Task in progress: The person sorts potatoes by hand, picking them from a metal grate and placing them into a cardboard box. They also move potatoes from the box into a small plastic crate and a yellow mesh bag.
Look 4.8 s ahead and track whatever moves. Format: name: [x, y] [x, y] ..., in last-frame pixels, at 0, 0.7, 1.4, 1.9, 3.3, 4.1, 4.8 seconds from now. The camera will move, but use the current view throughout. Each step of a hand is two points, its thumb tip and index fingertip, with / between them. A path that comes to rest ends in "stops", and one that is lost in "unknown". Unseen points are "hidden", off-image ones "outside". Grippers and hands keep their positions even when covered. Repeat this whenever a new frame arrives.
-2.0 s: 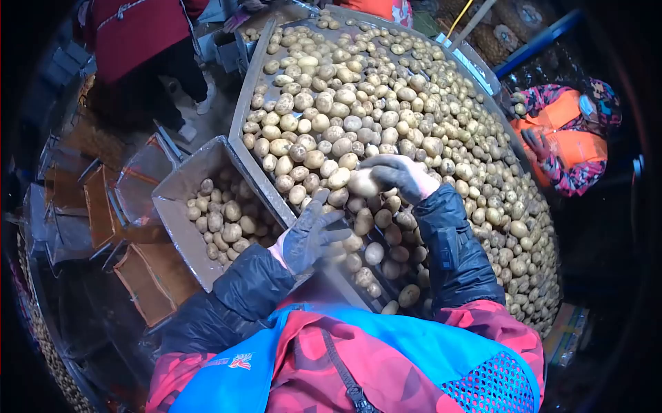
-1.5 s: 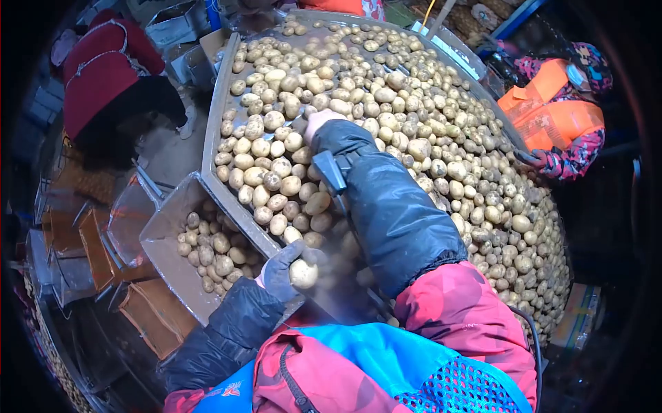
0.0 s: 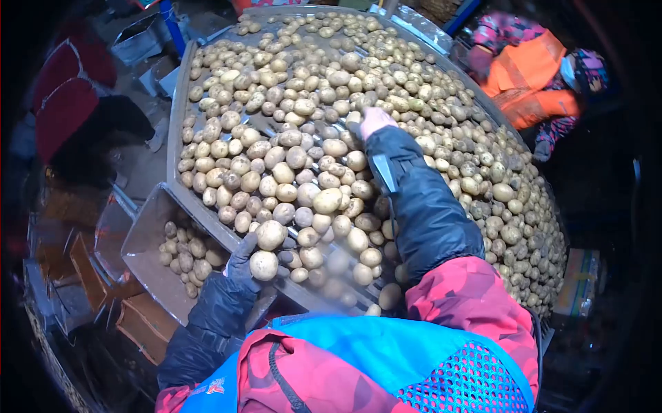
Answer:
round pale potato: [264, 265] [210, 286] hidden hidden hidden hidden hidden
round pale potato: [270, 235] [200, 259] hidden hidden hidden hidden hidden
tan potato: hidden hidden hidden [319, 244] [208, 282] hidden hidden
yellow potato: hidden hidden hidden hidden [364, 156] [220, 286] [213, 270]
left hand: [250, 230]/[282, 230] [186, 267]/[205, 251] [275, 251]/[276, 234] [316, 237]/[321, 219] [210, 286]/[210, 272] [203, 296]/[221, 281] [216, 275]/[215, 264]
right hand: [352, 124]/[364, 114] [234, 239]/[233, 219] [406, 144]/[412, 137] [310, 265]/[322, 243] [372, 152]/[361, 147] [214, 276]/[213, 254] [256, 269]/[247, 263]

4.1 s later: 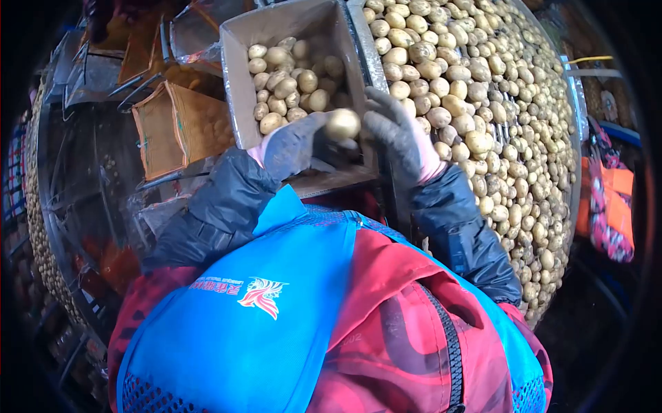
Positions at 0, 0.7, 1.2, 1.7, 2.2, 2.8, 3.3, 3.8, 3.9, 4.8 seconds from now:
yellow potato: [342, 125] [333, 106] hidden hidden hidden hidden hidden hidden hidden hidden
pair of potatoes: hidden [415, 176] [470, 125] hidden hidden hidden hidden hidden hidden hidden
oval potato: hidden hidden hidden hidden hidden hidden [470, 19] [405, 53] hidden hidden
left hand: [317, 119]/[341, 121] [338, 111]/[335, 103] [323, 91]/[319, 77] [323, 161]/[327, 135] [433, 117]/[452, 86] [436, 124]/[446, 98] [434, 120]/[446, 94] [441, 119]/[449, 99] [433, 116]/[443, 96] [433, 117]/[444, 94]
right hand: [376, 108]/[372, 90] [421, 140]/[396, 127] [485, 114]/[462, 105] [510, 138]/[516, 127] [458, 127]/[457, 107] [505, 72]/[511, 62] [470, 24]/[467, 8] [443, 76]/[447, 40] [468, 99]/[479, 68] [518, 125]/[519, 110]

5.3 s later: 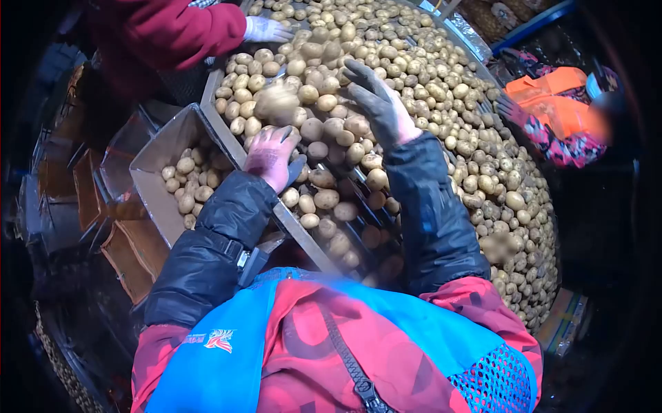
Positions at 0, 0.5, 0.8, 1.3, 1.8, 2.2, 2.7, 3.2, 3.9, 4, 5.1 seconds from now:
pair of pale potatoes: hidden [341, 119] [305, 118] [213, 124] hidden hidden hidden hidden hidden hidden hidden
left hand: [298, 160]/[297, 136] [299, 159]/[298, 135] [298, 157]/[298, 135] [292, 156]/[296, 139] [194, 163]/[194, 155] [243, 232]/[241, 214] [200, 190]/[211, 178] [229, 279]/[235, 261] [263, 264]/[270, 240] [268, 265]/[276, 242] [366, 192]/[383, 179]
right hand: [352, 92]/[347, 71] [336, 126]/[341, 114] [310, 133]/[319, 118] [255, 95]/[255, 80] [366, 183]/[373, 148] [362, 192]/[372, 158] [362, 188]/[370, 157] [366, 170]/[372, 144] [355, 265]/[375, 236] [370, 278]/[392, 250] [401, 274]/[411, 257]

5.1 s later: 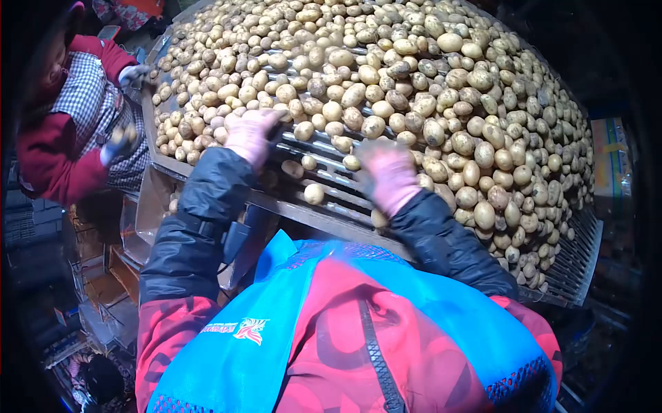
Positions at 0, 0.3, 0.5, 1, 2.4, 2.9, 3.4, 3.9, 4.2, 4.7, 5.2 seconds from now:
handful of small potatoes: hidden hidden hidden [210, 158] hidden hidden [318, 190] [298, 189] [301, 194] [297, 175] [294, 175]
left hand: [274, 130]/[281, 110] [307, 134]/[315, 98] [310, 118]/[313, 101] [190, 144]/[214, 130] [281, 164]/[284, 141] [283, 146]/[285, 137] [299, 162]/[330, 167] [281, 169]/[314, 165] [283, 173]/[318, 172] [280, 159]/[309, 151] [279, 160]/[301, 147]
right hand: [360, 178]/[360, 157] [385, 159]/[390, 136] [385, 158]/[388, 135] [420, 141]/[412, 128] [388, 146]/[393, 139] [383, 147]/[386, 145] [343, 185]/[347, 152] [354, 105]/[356, 83] [258, 91]/[249, 75] [345, 69]/[347, 69] [361, 84]/[359, 82]

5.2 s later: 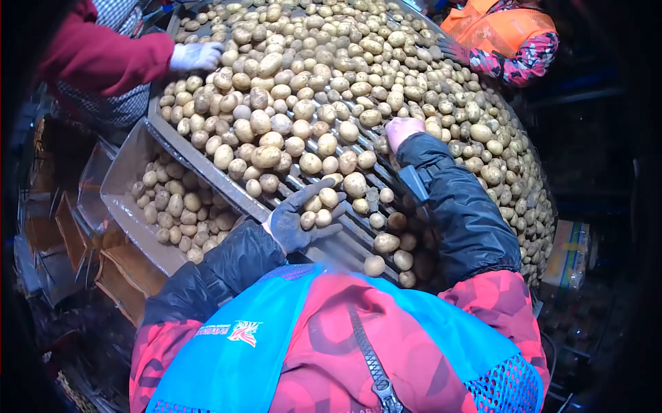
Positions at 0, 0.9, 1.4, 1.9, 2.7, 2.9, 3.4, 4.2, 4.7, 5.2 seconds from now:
handful of small potatoes: [319, 209] [272, 273] [159, 281] hidden hidden hidden hidden hidden hidden hidden
handful of small potatoes: hidden hidden hidden hidden hidden hidden hidden hidden [274, 53] [264, 41]
left hand: [311, 189]/[333, 182] [265, 262]/[280, 260] [139, 270]/[143, 267] [106, 177]/[113, 162] [335, 94]/[338, 92] [333, 94]/[340, 88] [322, 76]/[333, 63] [296, 99]/[296, 96] [264, 31]/[289, 38] [298, 46]/[291, 38]
right hand: [397, 139]/[394, 135] [164, 304]/[154, 281] [307, 175]/[291, 161] [389, 177]/[381, 171] [354, 100]/[347, 94] [352, 99]/[348, 93] [421, 114]/[406, 103] [355, 70]/[351, 70] [355, 66]/[354, 66] [391, 65]/[383, 64]

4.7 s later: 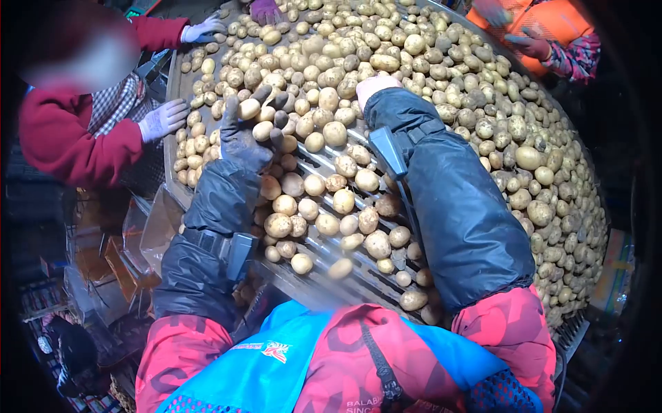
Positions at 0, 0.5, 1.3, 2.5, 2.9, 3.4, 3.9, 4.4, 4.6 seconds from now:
handful of small potatoes: [255, 117] [244, 101] [230, 81] [268, 218] [208, 264] [109, 264] hidden hidden hidden
left hand: [235, 96]/[269, 91] [296, 83]/[289, 74] [223, 67]/[240, 65] [247, 207]/[262, 189] [188, 258]/[207, 237] [103, 274]/[106, 269] [163, 253]/[160, 236] [261, 209]/[244, 185] [259, 210]/[244, 186]
right hand: [366, 96]/[367, 93] [403, 95]/[396, 91] [340, 100]/[342, 94] [279, 217]/[279, 192] [207, 280]/[183, 256] [235, 295]/[216, 268] [436, 296]/[458, 274] [474, 329]/[515, 313] [489, 304]/[537, 288]

